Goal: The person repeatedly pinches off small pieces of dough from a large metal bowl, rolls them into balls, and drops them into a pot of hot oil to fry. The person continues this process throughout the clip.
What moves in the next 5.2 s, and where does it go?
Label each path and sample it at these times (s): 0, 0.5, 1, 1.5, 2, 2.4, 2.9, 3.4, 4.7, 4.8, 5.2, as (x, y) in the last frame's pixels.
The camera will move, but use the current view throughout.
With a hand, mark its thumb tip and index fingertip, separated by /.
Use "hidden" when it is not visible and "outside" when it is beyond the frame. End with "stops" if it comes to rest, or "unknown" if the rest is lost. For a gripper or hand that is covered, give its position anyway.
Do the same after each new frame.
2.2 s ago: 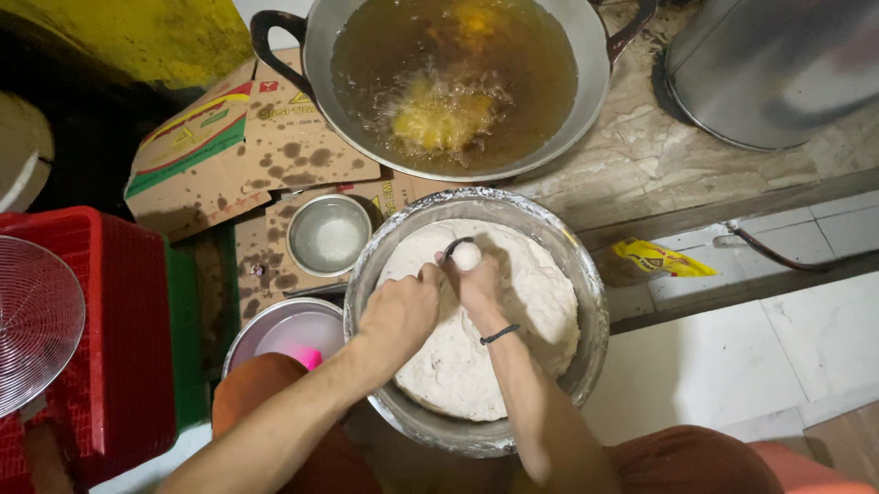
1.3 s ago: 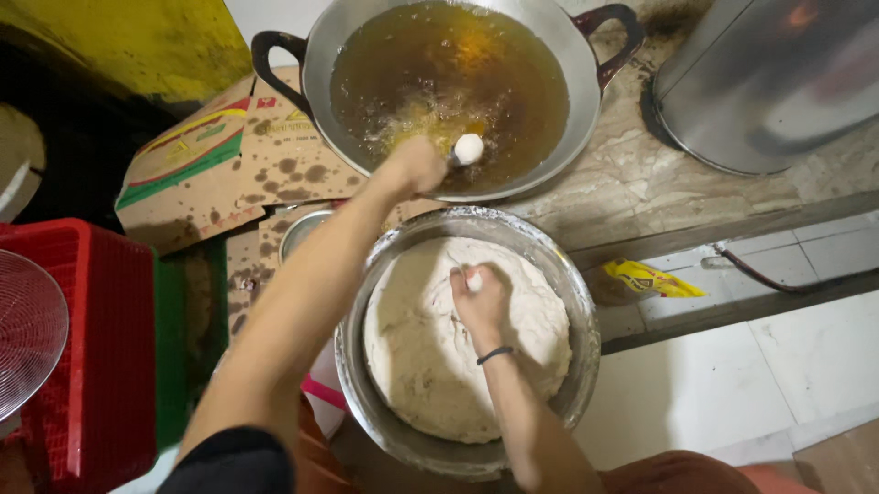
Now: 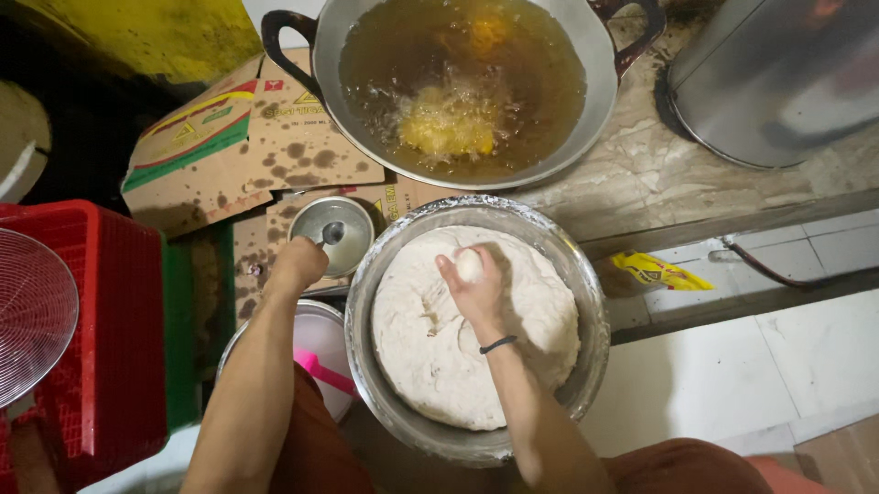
metal spoon: (328, 237) (328, 223) (457, 267) (461, 260) (463, 133) (376, 151) (326, 235) (330, 232) (452, 265) (451, 272) (438, 174)
dough ball: (468, 263) (467, 267) (475, 264) (484, 252) (476, 144) hidden hidden hidden hidden hidden hidden
dough ball: hidden hidden hidden hidden hidden hidden hidden (466, 268) (468, 261) (471, 264) (465, 160)
left hand: (317, 251)/(312, 262) (314, 241)/(313, 249) (430, 298)/(428, 291) (427, 266)/(435, 282) (452, 160)/(448, 156) (353, 185)/(354, 183) (312, 250)/(309, 259) (319, 246)/(312, 258) (428, 298)/(424, 289) (429, 287)/(427, 291) (412, 191)/(416, 205)
right hand: (440, 258)/(459, 253) (432, 267)/(452, 257) (450, 261)/(462, 263) (464, 263)/(471, 267) (449, 281)/(449, 275) (458, 303)/(479, 282) (483, 260)/(488, 257) (436, 276)/(467, 232) (451, 272)/(461, 268) (451, 273)/(460, 267) (459, 254)/(468, 267)

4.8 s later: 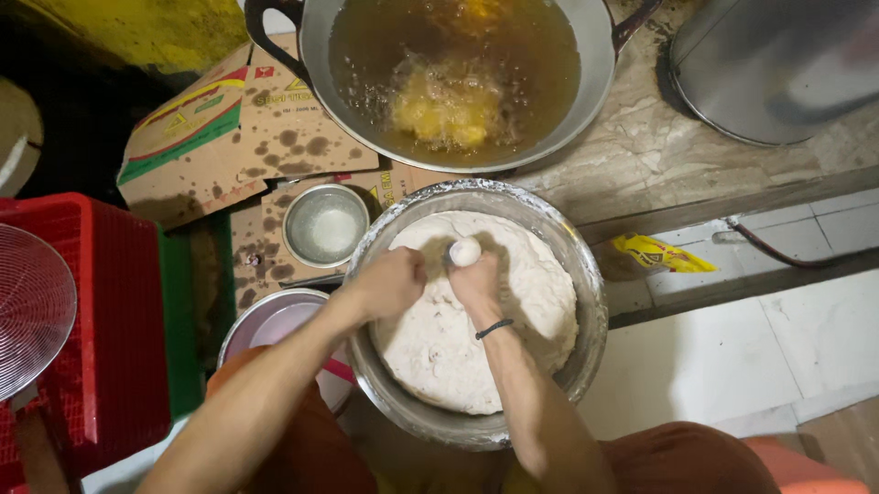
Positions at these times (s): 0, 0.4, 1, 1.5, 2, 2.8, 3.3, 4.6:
metal spoon: (444, 259) (428, 159) (386, 125) (319, 225) (319, 226) (389, 237) (450, 247) (430, 127)
dough ball: (466, 251) (454, 145) (441, 137) (441, 137) hidden hidden hidden hidden
left hand: (422, 275)/(421, 280) (401, 178)/(407, 192) (375, 178)/(370, 166) (306, 241)/(304, 251) (305, 244)/(304, 251) (355, 245)/(353, 244) (426, 282)/(424, 274) (419, 181)/(409, 165)
right hand: (446, 261)/(456, 255) (454, 242)/(463, 254) (448, 288)/(480, 263) (431, 269)/(442, 275) (449, 236)/(466, 230) (438, 245)/(451, 243) (454, 248)/(464, 249) (428, 281)/(445, 259)

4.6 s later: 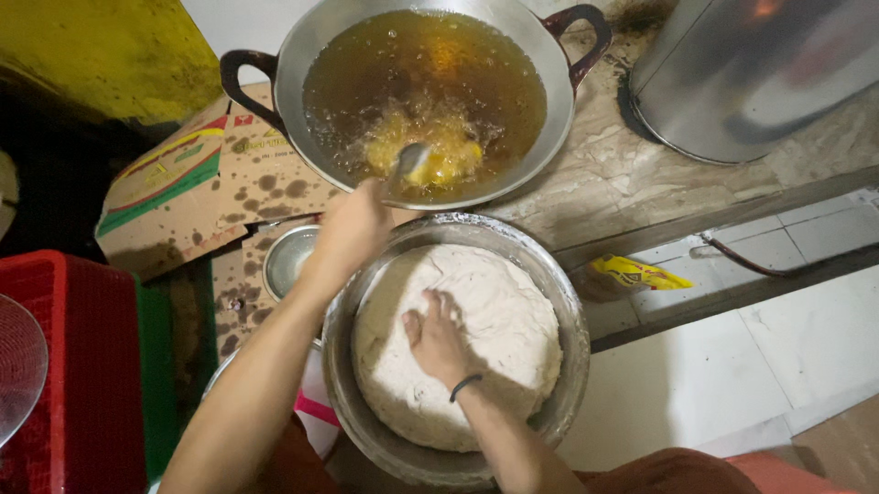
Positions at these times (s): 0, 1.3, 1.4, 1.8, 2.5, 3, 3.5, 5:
metal spoon: (401, 167) (304, 258) (306, 252) (357, 241) (425, 290) (445, 177) (406, 158) (304, 255)
dough ball: hidden (443, 286) (443, 283) (442, 284) (445, 283) (466, 162) hidden hidden
left hand: (394, 219)/(384, 204) (293, 274)/(289, 284) (294, 273)/(292, 281) (336, 278)/(339, 275) (404, 318)/(402, 314) (424, 192)/(426, 208) (394, 204)/(389, 195) (291, 272)/(291, 282)
right hand: (408, 316)/(426, 292) (416, 284)/(428, 278) (411, 289)/(430, 279) (410, 284)/(426, 280) (428, 292)/(436, 287) (440, 281)/(449, 290) (399, 330)/(446, 310) (415, 281)/(428, 275)

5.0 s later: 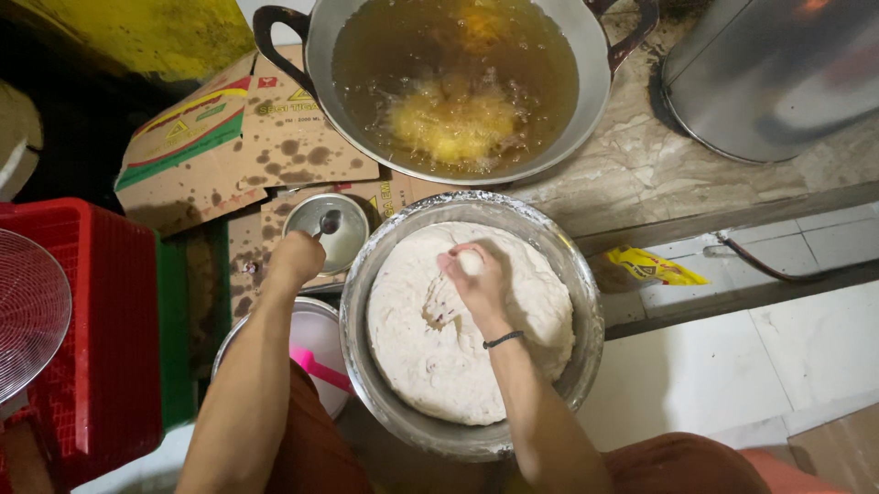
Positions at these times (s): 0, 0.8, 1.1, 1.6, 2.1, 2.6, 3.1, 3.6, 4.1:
metal spoon: (325, 226) (453, 256) (448, 272) (422, 115) (418, 69) (308, 176) (322, 239) (324, 237) (332, 211)
dough ball: (470, 261) (470, 259) (469, 263) (444, 100) hidden hidden hidden hidden hidden
left hand: (312, 242)/(310, 252) (423, 291)/(422, 287) (423, 291)/(425, 287) (403, 132)/(402, 157) (404, 94)/(404, 97) (285, 211)/(299, 218) (309, 256)/(306, 268) (312, 251)/(309, 261) (320, 239)/(324, 243)
right hand: (440, 258)/(453, 253) (446, 256)/(463, 255) (449, 265)/(462, 259) (461, 257)/(466, 272) (476, 257)/(484, 260) (419, 326)/(426, 309) (461, 250)/(452, 254) (429, 253)/(443, 241) (431, 253)/(441, 253)

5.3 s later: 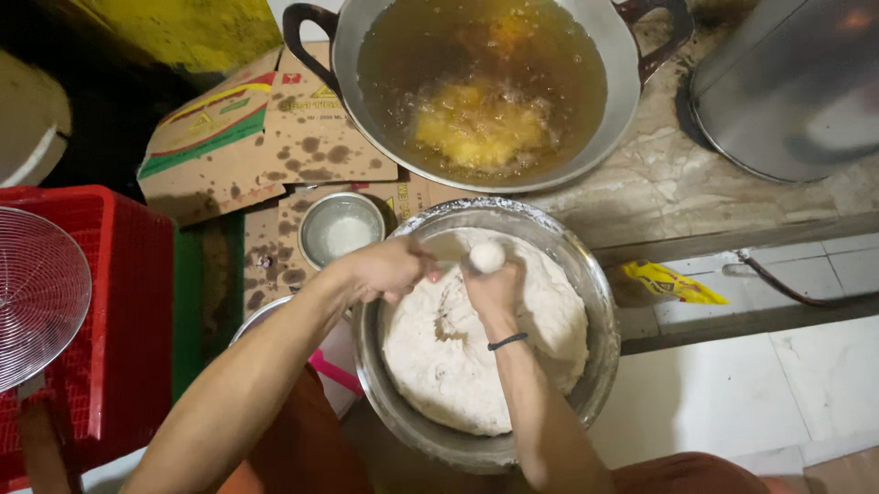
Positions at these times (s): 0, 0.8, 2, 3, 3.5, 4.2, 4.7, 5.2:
metal spoon: (460, 263) (381, 107) (343, 236) (466, 259) (462, 256) (385, 100) (329, 218) (333, 234)
dough ball: (488, 255) (418, 106) hidden hidden hidden hidden hidden hidden
dough ball: hidden hidden (482, 266) (485, 260) (489, 249) hidden hidden hidden
left hand: (429, 267)/(434, 285) (372, 154)/(360, 145) (327, 252)/(325, 259) (435, 297)/(436, 293) (433, 265)/(441, 276) (379, 145)/(369, 136) (318, 234)/(317, 244) (320, 249)/(318, 262)
right hand: (464, 261)/(478, 261) (493, 279)/(533, 265) (456, 258)/(469, 249) (461, 261)/(469, 261) (467, 264)/(477, 270) (437, 283)/(471, 243) (441, 273)/(435, 280) (457, 251)/(466, 249)

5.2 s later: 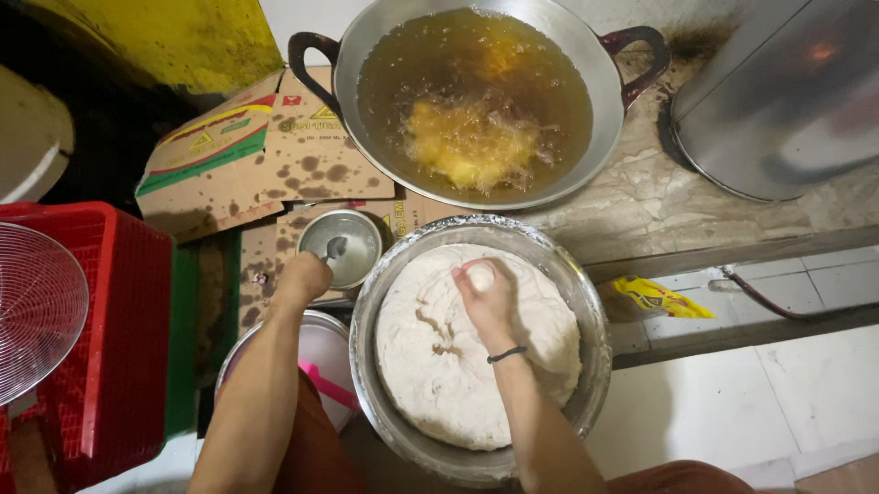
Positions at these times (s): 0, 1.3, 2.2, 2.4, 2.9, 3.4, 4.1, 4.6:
metal spoon: (332, 251) (456, 271) (407, 153) (398, 137) (334, 171) (338, 252) (341, 244) (446, 253)
dough ball: (479, 276) (475, 273) (430, 139) (406, 132) hidden hidden hidden hidden
left hand: (319, 266)/(317, 278) (428, 308)/(427, 303) (384, 166)/(395, 174) (386, 158)/(381, 156) (314, 202)/(321, 217) (325, 267)/(321, 275) (327, 260)/(325, 264) (416, 295)/(417, 289)
right hand: (456, 267)/(465, 266) (454, 277)/(462, 278) (461, 276)/(467, 288) (465, 278)/(471, 294) (399, 326)/(415, 318) (462, 277)/(466, 274) (442, 275)/(465, 262) (451, 266)/(463, 266)

